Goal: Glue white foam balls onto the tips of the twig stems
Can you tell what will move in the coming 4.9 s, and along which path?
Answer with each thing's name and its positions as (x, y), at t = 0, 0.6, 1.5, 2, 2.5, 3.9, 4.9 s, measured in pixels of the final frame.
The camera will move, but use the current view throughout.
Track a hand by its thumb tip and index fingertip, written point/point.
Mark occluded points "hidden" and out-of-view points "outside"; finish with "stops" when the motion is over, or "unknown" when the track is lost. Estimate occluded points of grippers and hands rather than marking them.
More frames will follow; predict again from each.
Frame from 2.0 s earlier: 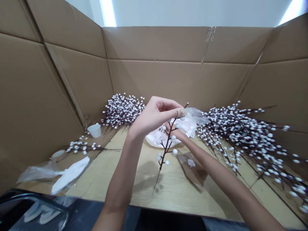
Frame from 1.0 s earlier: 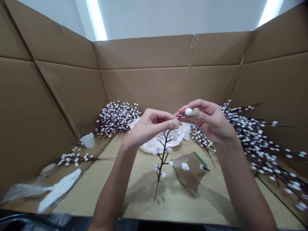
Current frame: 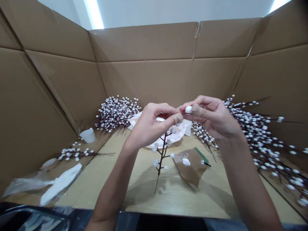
brown twig stem with white balls: (163, 151) (162, 149) (166, 146) (165, 143) (162, 135) hidden hidden
white foam ball: (189, 110) (184, 109) (183, 107) (179, 107) (167, 94) hidden hidden
left hand: (183, 118)/(187, 121) (181, 115)/(186, 120) (179, 115)/(183, 120) (174, 114)/(181, 116) (169, 103)/(170, 105) unknown
right hand: (190, 109)/(191, 110) (185, 109)/(188, 110) (184, 106)/(184, 106) (180, 107)/(180, 107) (179, 132)/(169, 120) (96, 111)/(99, 110) (206, 114)/(206, 113)

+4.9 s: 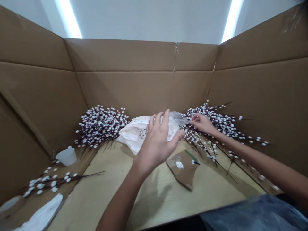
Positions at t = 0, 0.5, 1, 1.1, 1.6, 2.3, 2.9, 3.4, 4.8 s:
brown twig stem with few white balls: hidden hidden hidden (218, 109) (184, 122) (167, 132) stops
left hand: (182, 131)/(170, 112) (183, 131)/(172, 115) (186, 133)/(175, 117) (187, 134)/(177, 119) (194, 152)/(194, 154) (174, 160)/(173, 160) stops
right hand: (191, 119)/(191, 118) (214, 124)/(215, 125) unknown

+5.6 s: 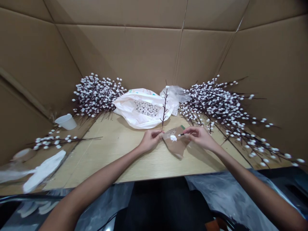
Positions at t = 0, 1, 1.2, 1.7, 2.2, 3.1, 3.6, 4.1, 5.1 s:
small black glue applicator stick: (183, 134) (184, 129) (182, 112) (176, 105) (175, 107) (171, 111) (171, 111) (175, 109) (191, 138)
right hand: (185, 135)/(183, 135) (184, 129)/(182, 127) (182, 114)/(182, 114) (178, 107)/(176, 105) (179, 110)/(176, 109) (176, 112)/(171, 112) (176, 113)/(171, 113) (179, 109)/(176, 109) (192, 139)/(191, 139)

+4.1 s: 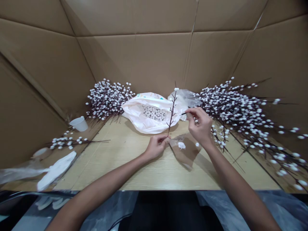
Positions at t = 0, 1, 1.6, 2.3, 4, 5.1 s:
brown twig stem with few white balls: (173, 109) (169, 108) (170, 107) (165, 108) (162, 108) (160, 107)
small black glue applicator stick: (184, 114) (202, 145) (201, 147) stops
right hand: (189, 114)/(185, 114) (203, 146)/(202, 147) (190, 131)/(190, 127) (164, 119)/(166, 122) (178, 89)/(178, 88) (163, 132)/(163, 129)

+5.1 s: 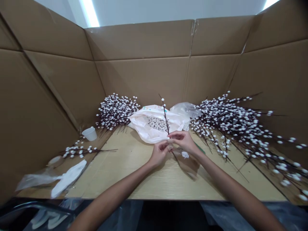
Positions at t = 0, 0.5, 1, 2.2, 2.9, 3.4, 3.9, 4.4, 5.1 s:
brown twig stem with few white balls: (166, 118) (173, 120) (169, 122) (172, 119) (169, 114) (166, 121) (164, 124) stops
white foam ball: (168, 138) (172, 139) (170, 142) (175, 148) (174, 146) (168, 139) stops
left hand: (174, 145)/(174, 150) (171, 142)/(174, 141) (173, 144)/(173, 143) (178, 148)/(178, 152) (176, 147)/(176, 148) (170, 141)/(169, 138) stops
right hand: (169, 141)/(168, 138) (174, 139)/(171, 138) (173, 144)/(170, 141) (173, 139)/(177, 137) (171, 127)/(171, 132) (174, 134)/(176, 139) (175, 139)/(173, 139) stops

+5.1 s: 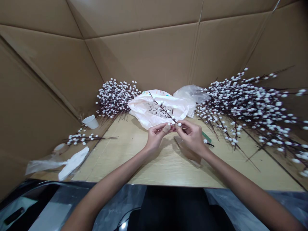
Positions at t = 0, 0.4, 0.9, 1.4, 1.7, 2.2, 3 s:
brown twig stem with few white balls: (165, 111) (164, 112) (163, 114) (162, 116) (162, 114) (161, 116) (160, 118)
left hand: (170, 126)/(171, 124) (171, 127)/(172, 125) (172, 128)/(173, 126) (173, 129)/(173, 128) (173, 129)/(174, 128) stops

